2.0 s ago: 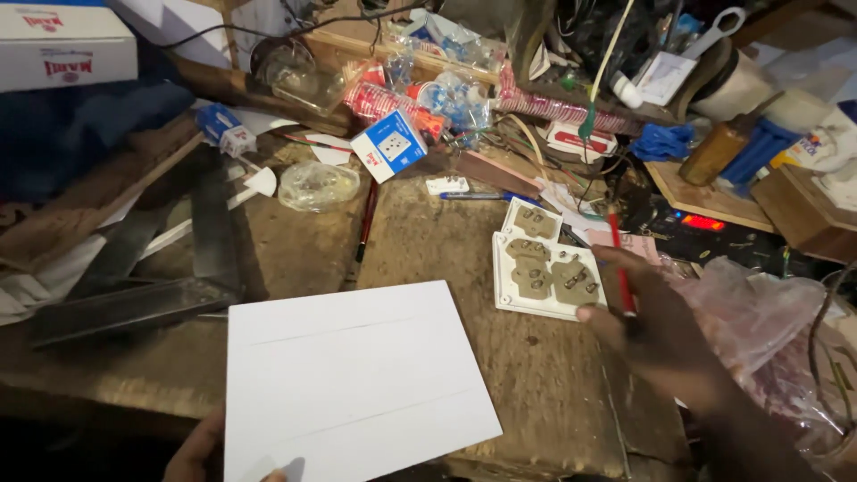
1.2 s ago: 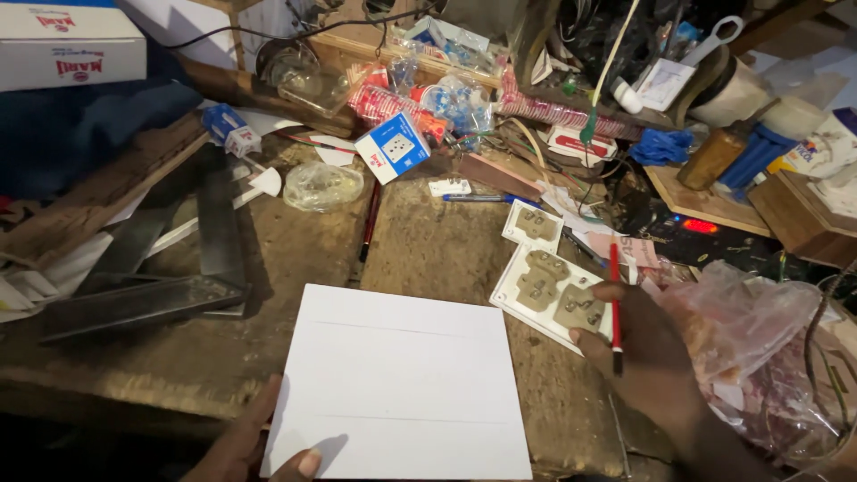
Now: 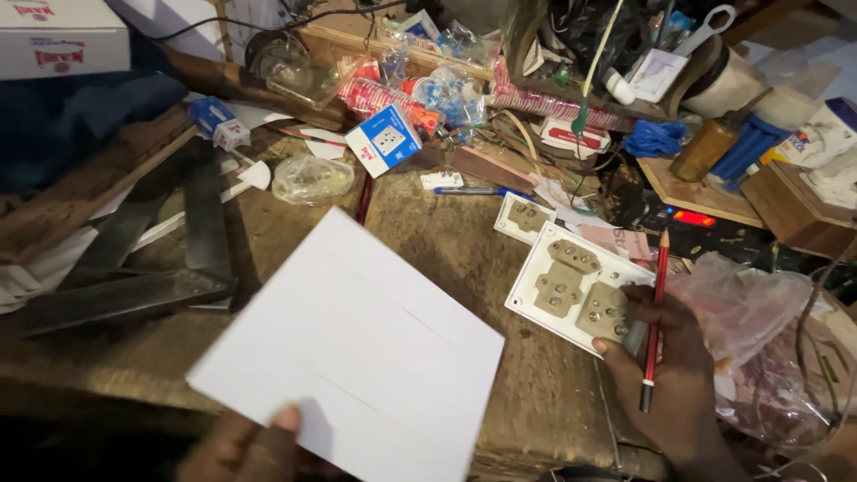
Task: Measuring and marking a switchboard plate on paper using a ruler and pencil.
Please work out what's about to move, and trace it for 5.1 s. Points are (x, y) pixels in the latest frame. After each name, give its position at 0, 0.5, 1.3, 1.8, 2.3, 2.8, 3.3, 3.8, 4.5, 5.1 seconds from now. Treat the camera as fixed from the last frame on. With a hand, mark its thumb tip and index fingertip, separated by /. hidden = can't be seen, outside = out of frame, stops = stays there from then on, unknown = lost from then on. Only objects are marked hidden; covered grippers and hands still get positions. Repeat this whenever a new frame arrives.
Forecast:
white rectangular sheet with pencil lines: (351, 355) (347, 380) (399, 381) (427, 385) (461, 391) (461, 389) (458, 385) (458, 384) (455, 383) (465, 396)
large white switchboard plate with terminals: (581, 292) (584, 295) (582, 291) (565, 292) (494, 287) (496, 292) (494, 299) (498, 301) (500, 301) (508, 308)
red pencil with black end and white band: (655, 319) (659, 322) (660, 323) (641, 321) (563, 306) (562, 326) (559, 344) (615, 361) (588, 401) (590, 430)
left hand: (291, 409)/(288, 376) (242, 369)/(265, 369) (340, 423)/(331, 386) unknown
right hand: (603, 342)/(640, 308) (605, 346)/(648, 315) (603, 345)/(648, 317) (590, 345)/(631, 315) (520, 342)/(555, 307) (514, 352)/(548, 331) (513, 359)/(543, 349) (557, 365)/(577, 359) (586, 429)/(578, 420) (584, 449)/(577, 425)

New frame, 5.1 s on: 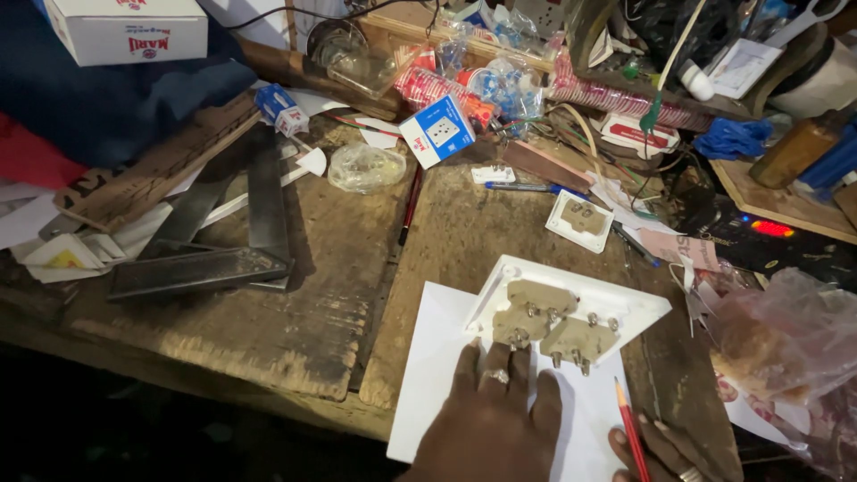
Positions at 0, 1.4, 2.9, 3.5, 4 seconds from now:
white rectangular sheet with pencil lines: (512, 395) (380, 409) (325, 393) (313, 392) (310, 393)
large white switchboard plate with terminals: (562, 311) (414, 310) (355, 296) (344, 291) (343, 293)
red pencil with black end and white band: (635, 445) (522, 415) (519, 326) (502, 312) (496, 311)
left hand: (541, 419)/(535, 374) (407, 418)/(406, 374) (358, 422)/(344, 365) (373, 452)/(329, 365) (360, 438)/(329, 366)
right hand: (626, 462)/(621, 438) (544, 445)/(520, 417) (541, 315)/(527, 293) (502, 309)/(492, 315) (486, 310)/(472, 322)

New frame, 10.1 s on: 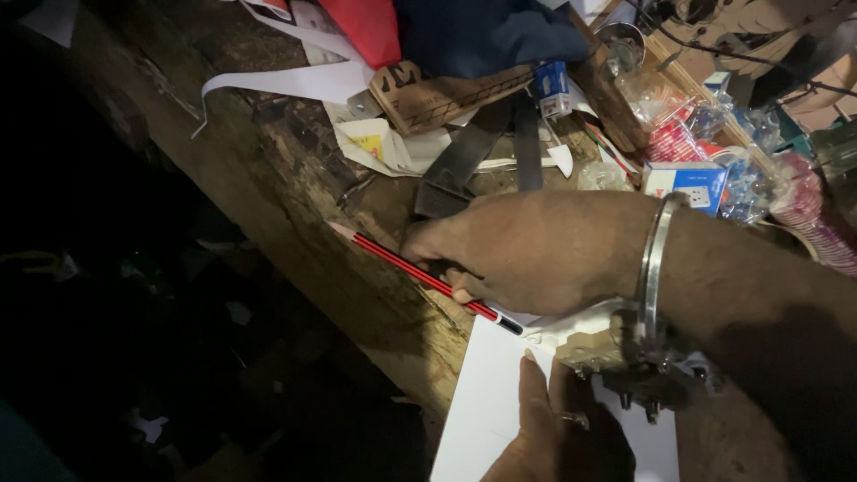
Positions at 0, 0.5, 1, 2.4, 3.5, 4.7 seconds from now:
large white switchboard plate with terminals: hidden hidden (645, 326) (630, 317) stops
red pencil with black end and white band: (426, 278) (550, 185) hidden (698, 411) stops
right hand: (462, 292)/(427, 270) (567, 184)/(547, 143) (767, 437)/(746, 420) (694, 408)/(657, 406) (695, 405)/(661, 400) (698, 404)/(661, 390)

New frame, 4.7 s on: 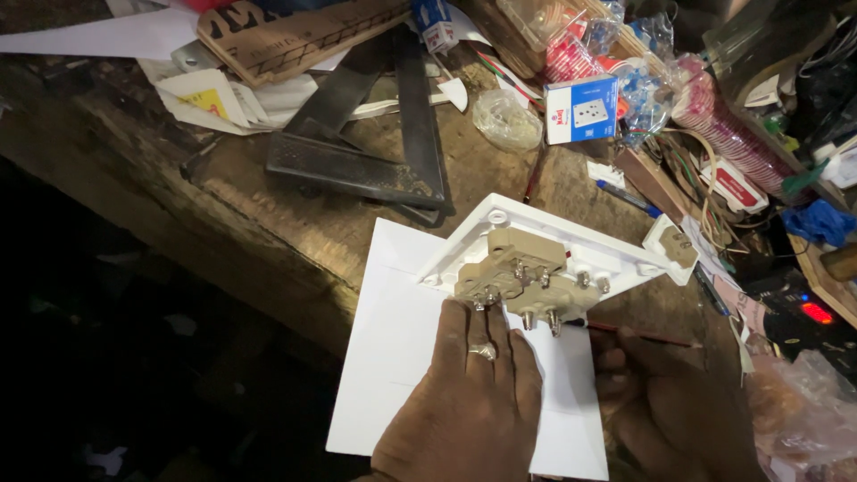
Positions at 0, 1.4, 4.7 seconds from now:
left hand: (531, 409)/(508, 334) (529, 403)/(511, 334) (516, 383)/(506, 334)
right hand: (628, 333)/(594, 326) (630, 334)/(600, 335) (733, 312)/(718, 314)

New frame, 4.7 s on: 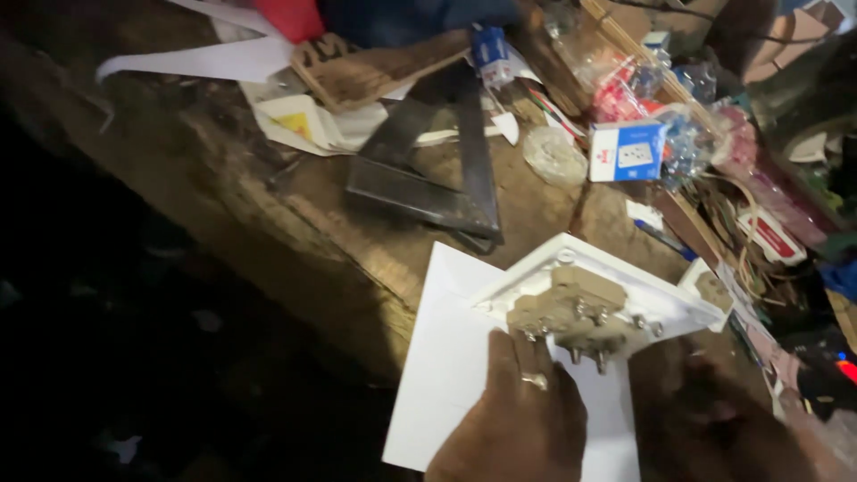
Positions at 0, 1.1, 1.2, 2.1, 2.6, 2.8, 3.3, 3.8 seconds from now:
large white switchboard plate with terminals: (592, 300) (573, 278) (573, 279) (587, 287) (592, 288) (595, 289) (593, 290) (586, 290)
red pencil with black end and white band: hidden (653, 362) (657, 361) (736, 456) (727, 442) (725, 430) stops
left hand: (556, 408)/(550, 360) (556, 411)/(546, 343) (558, 415)/(546, 344) (571, 434)/(558, 350) (568, 420)/(560, 349) (570, 418)/(561, 351) (571, 412)/(557, 356) (563, 412)/(557, 357)
right hand: (768, 362)/(752, 363) (652, 364)/(631, 373) (652, 358)/(626, 361) (726, 435)/(708, 437) (667, 412)/(665, 409) (665, 387)/(643, 377) (648, 379)/(633, 373) (646, 375)/(629, 378)

